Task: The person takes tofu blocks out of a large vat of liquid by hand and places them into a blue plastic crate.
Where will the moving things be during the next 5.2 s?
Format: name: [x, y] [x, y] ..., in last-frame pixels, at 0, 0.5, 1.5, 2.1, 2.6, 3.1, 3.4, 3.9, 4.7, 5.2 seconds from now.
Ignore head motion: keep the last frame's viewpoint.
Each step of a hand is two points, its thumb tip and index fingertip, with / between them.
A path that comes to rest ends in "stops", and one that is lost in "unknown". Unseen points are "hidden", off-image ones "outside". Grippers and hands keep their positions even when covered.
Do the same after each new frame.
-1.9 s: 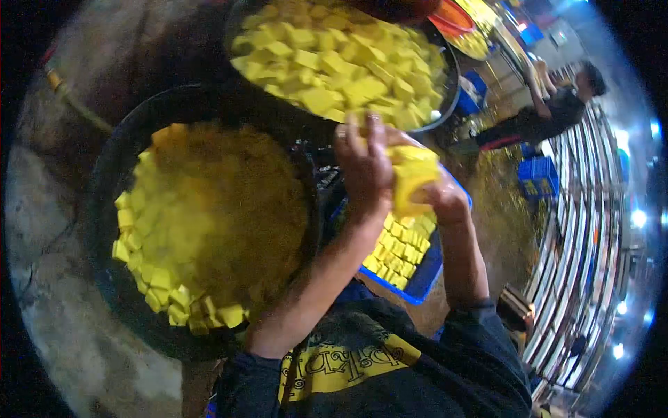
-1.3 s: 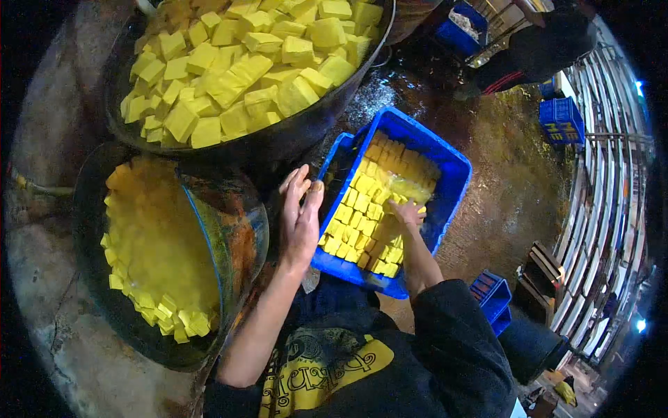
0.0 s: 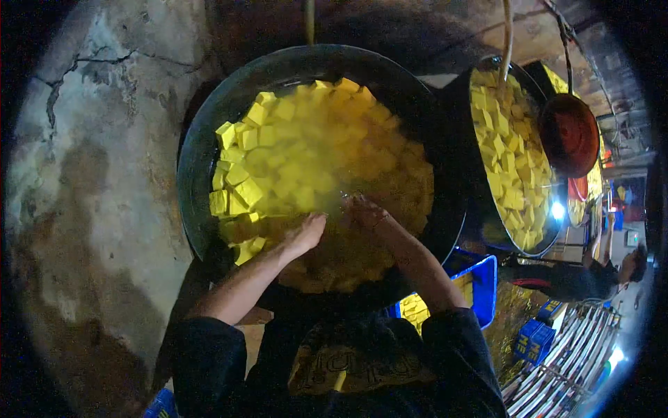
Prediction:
stack of yellow tofu blocks: hidden hidden [323, 154] [225, 144] [225, 149] [262, 157] [316, 155] [468, 212] [452, 282] hidden
left hand: [319, 228]/[325, 216] [311, 207]/[307, 202] [308, 149]/[316, 145] [206, 143]/[215, 128] [204, 151]/[212, 135] [244, 151]/[251, 138] [297, 141]/[312, 132] [459, 161]/[473, 164] [523, 244]/[515, 222] [369, 221]/[362, 202]
right hand: [348, 214]/[342, 202] [316, 135]/[323, 130] [317, 155]/[322, 140] [290, 171]/[287, 158] [299, 186]/[301, 176] [312, 191]/[313, 180] [328, 174]/[330, 158] [468, 240]/[471, 180] [448, 267]/[454, 274] [488, 266]/[491, 265]

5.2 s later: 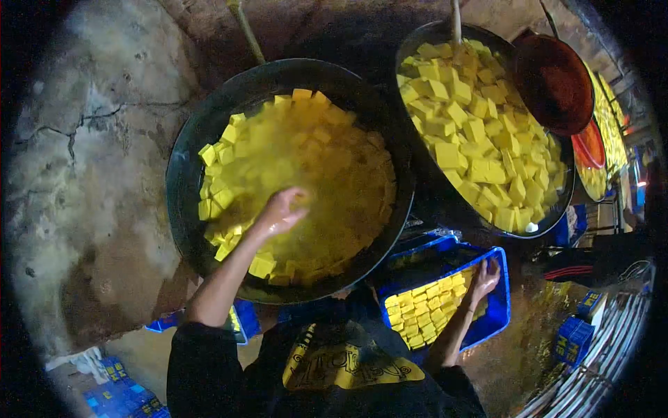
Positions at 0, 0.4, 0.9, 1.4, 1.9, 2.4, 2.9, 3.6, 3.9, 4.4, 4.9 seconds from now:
stack of yellow tofu blocks: hidden hidden hidden hidden [283, 161] [272, 166] [255, 165] [288, 165] [312, 170] [503, 305] [462, 307]
left hand: [309, 212]/[306, 196] [303, 221]/[302, 213] [280, 184]/[290, 170] [285, 181]/[286, 171] [280, 156]/[291, 155] [251, 171]/[265, 158] [235, 170]/[250, 153] [274, 153]/[286, 146] [297, 148]/[325, 135] [502, 267]/[489, 245] [462, 258]/[458, 230]
right hand: [484, 259]/[489, 257] [342, 238]/[335, 224] [312, 175]/[307, 165] [299, 149]/[300, 138] [275, 160]/[282, 149] [308, 151]/[310, 136] [324, 162]/[321, 155] [280, 170]/[289, 153] [303, 178]/[319, 132] [506, 304]/[501, 293] [453, 299]/[468, 304]

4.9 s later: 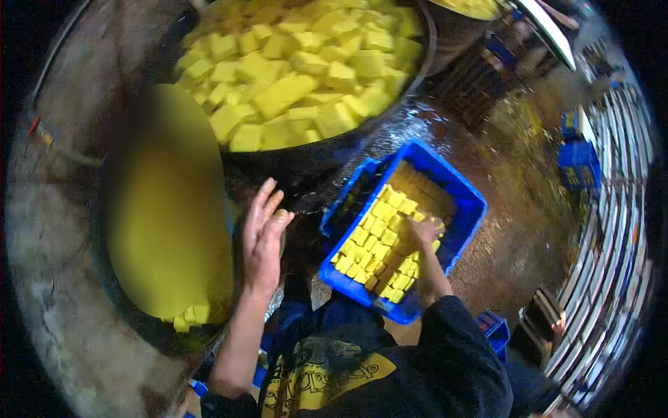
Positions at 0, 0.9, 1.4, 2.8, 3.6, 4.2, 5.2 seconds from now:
stack of yellow tofu blocks: hidden hidden hidden [155, 228] [146, 237] [142, 233] [418, 178]
left hand: [280, 214]/[272, 184] [222, 258]/[224, 249] [206, 248]/[211, 247] [145, 230]/[147, 216] [138, 245]/[136, 231] [135, 232]/[134, 218] [303, 188]/[304, 154]
right hand: [407, 220]/[429, 213] [236, 237]/[232, 225] [173, 230]/[182, 214] [134, 235]/[127, 218] [191, 226]/[188, 214] [142, 239]/[139, 223] [420, 173]/[415, 173]

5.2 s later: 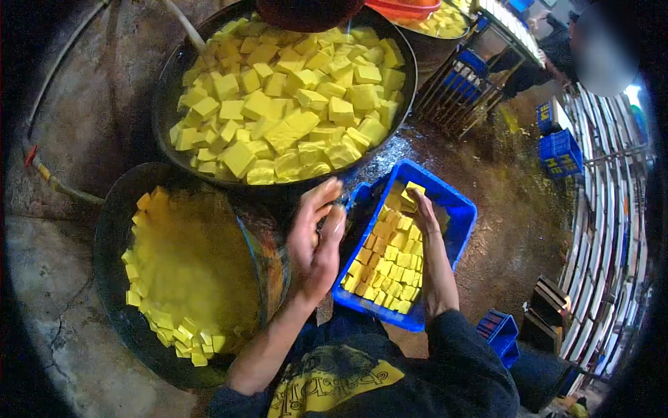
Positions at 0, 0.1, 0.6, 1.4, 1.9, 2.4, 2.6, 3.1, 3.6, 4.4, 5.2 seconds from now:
stack of yellow tofu blocks: hidden hidden hidden hidden hidden [176, 243] [177, 257] [176, 268] [154, 280] [155, 273] [379, 242]
left hand: [336, 211]/[330, 183] [318, 219]/[311, 193] [163, 259]/[153, 245] [214, 290]/[218, 283] [196, 265]/[203, 258] [179, 271]/[181, 263] [168, 265]/[174, 257] [163, 272]/[167, 256] [147, 287]/[144, 274] [152, 268]/[154, 257] [326, 202]/[311, 177]
right hand: [414, 190]/[409, 190] [398, 187]/[408, 191] [394, 203]/[410, 198] [240, 278]/[236, 270] [191, 244]/[186, 235] [181, 239]/[180, 234] [177, 245]/[178, 242] [180, 261]/[167, 249] [196, 213]/[194, 198] [148, 285]/[145, 270] [380, 270]/[347, 217]

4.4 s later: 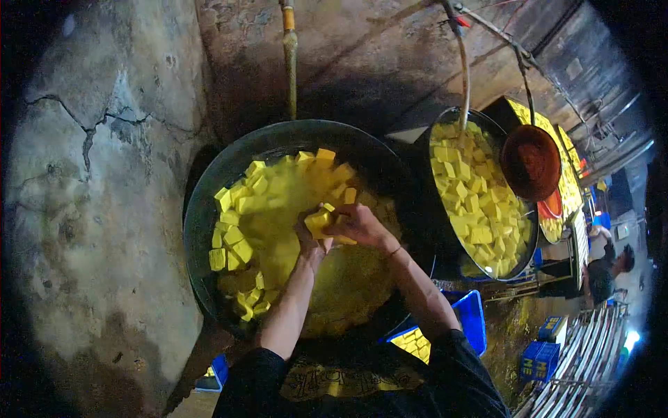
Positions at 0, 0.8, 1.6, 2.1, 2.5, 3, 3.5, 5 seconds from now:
stack of yellow tofu blocks: [322, 222] [514, 317] [459, 340] hidden hidden hidden hidden hidden
left hand: [306, 210]/[317, 206] [512, 289]/[495, 273] [471, 309]/[463, 296] [338, 269]/[334, 252] [309, 270]/[301, 261] [296, 247]/[307, 246] [300, 241]/[303, 231] [259, 212]/[275, 203]
right hand: [331, 230]/[332, 215] [519, 325]/[512, 300] [459, 332]/[461, 339] [468, 300]/[471, 289] [331, 272]/[337, 261] [323, 230]/[324, 224] [304, 217]/[305, 208] [332, 190]/[338, 178]

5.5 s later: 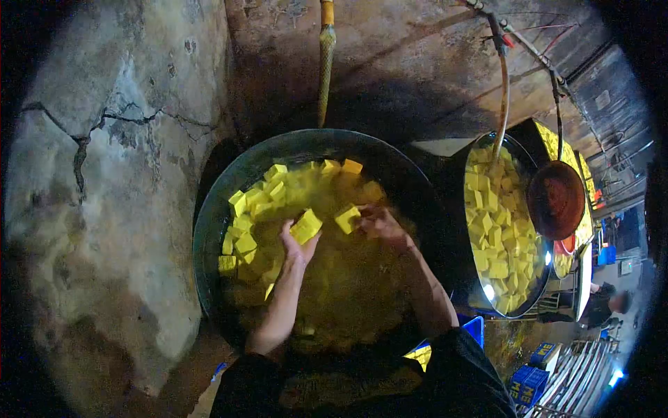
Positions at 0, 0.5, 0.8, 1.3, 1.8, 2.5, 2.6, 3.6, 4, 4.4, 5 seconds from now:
stack of yellow tofu blocks: [306, 227] [356, 245] [421, 260] [527, 314] [486, 351] hidden hidden hidden hidden hidden hidden
left hand: [289, 220]/[303, 212] [342, 228]/[357, 220] [398, 237]/[415, 236] [512, 290]/[526, 284] [511, 346]/[508, 331] [415, 287]/[409, 266] [371, 300]/[368, 279] [332, 262]/[331, 256] [335, 265]/[330, 253] [308, 235]/[315, 231] [304, 232]/[319, 222]
right hand: [365, 221]/[357, 209] [354, 262]/[359, 231] [419, 280]/[440, 252] [521, 345]/[554, 312] [492, 350]/[488, 342] [475, 324]/[474, 335] [496, 324]/[497, 327] [360, 233]/[359, 219] [332, 228]/[332, 216] [354, 237]/[346, 229] [346, 225]/[352, 219]

